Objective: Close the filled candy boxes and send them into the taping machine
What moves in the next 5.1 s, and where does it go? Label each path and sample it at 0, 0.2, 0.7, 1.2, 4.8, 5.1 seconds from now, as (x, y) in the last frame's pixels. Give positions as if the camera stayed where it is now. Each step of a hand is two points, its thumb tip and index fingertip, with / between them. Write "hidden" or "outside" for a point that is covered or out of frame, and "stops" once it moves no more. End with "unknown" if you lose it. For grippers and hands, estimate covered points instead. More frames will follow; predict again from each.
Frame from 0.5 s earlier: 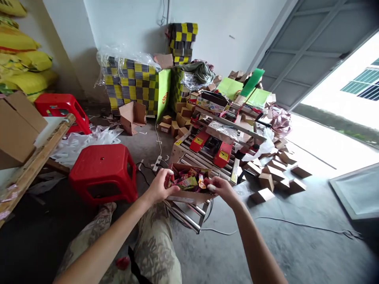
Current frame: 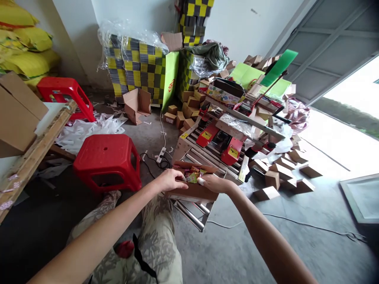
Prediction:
cardboard candy box: hidden hidden hidden hidden (193, 180) (202, 179)
left hand: (187, 188)/(185, 184) (186, 182)/(180, 172) (190, 180)/(187, 182) (186, 178)/(186, 171) (213, 198)/(221, 195) (213, 194)/(223, 188)

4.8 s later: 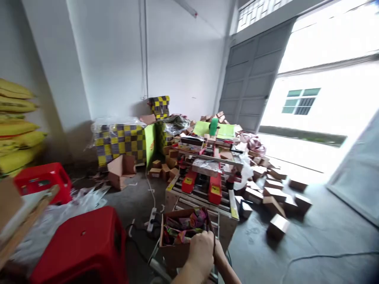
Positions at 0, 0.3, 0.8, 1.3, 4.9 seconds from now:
cardboard candy box: (185, 235) (192, 229) (189, 235) (188, 232) hidden
left hand: (204, 246)/(212, 240) (204, 242)/(209, 230) (185, 238)/(186, 236) (181, 227)/(172, 207) unknown
right hand: (204, 234)/(206, 240) (219, 222)/(213, 224) (203, 242)/(204, 243) (204, 233)/(199, 213) unknown

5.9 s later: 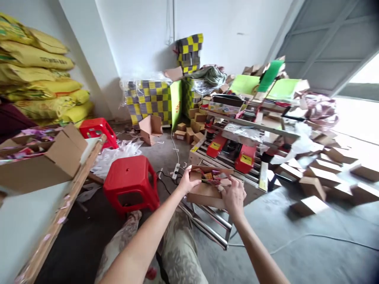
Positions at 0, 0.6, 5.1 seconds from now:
left hand: (199, 182)/(193, 168) (200, 190)/(189, 176) unknown
right hand: (224, 184)/(230, 177) (208, 179)/(207, 181) (222, 204)/(224, 203)

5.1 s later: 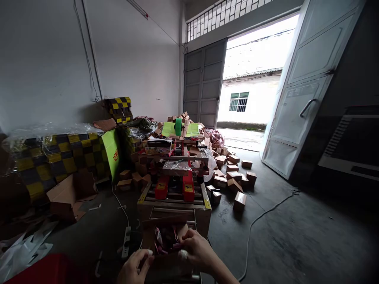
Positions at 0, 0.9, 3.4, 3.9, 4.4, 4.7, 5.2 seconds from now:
right hand: (178, 257)/(181, 253) (169, 242)/(165, 234) unknown

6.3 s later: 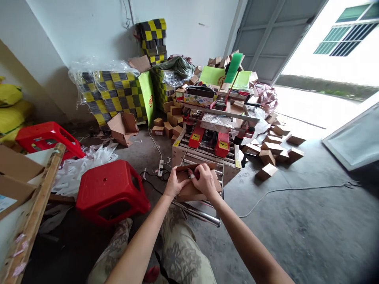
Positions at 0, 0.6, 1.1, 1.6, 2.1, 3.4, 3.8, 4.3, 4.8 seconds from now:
cardboard candy box: (11, 197) (11, 197) (11, 197) (11, 197) outside (195, 185) (192, 189) (194, 188) (196, 184)
left hand: (189, 180)/(179, 167) (188, 180)/(180, 171) (189, 195)/(192, 191) (107, 203)/(103, 193) outside (177, 201)/(178, 203) (188, 202)/(191, 202) (193, 200)/(186, 186) (192, 191)/(188, 196)
right hand: (193, 173)/(194, 172) (192, 172)/(192, 174) (190, 202)/(194, 176) unknown

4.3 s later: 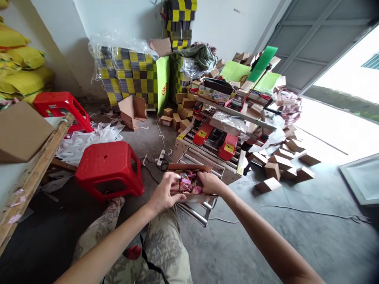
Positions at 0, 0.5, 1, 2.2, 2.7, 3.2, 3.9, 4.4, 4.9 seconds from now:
cardboard candy box: outside outside outside outside outside outside (176, 187) (194, 188) (192, 188)
left hand: (185, 196)/(181, 180) (186, 186)/(181, 190) (184, 181)/(180, 158) (151, 190)/(153, 181) outside unknown
right hand: (198, 188)/(198, 178) (196, 186)/(198, 186) (197, 182)/(188, 174) unknown

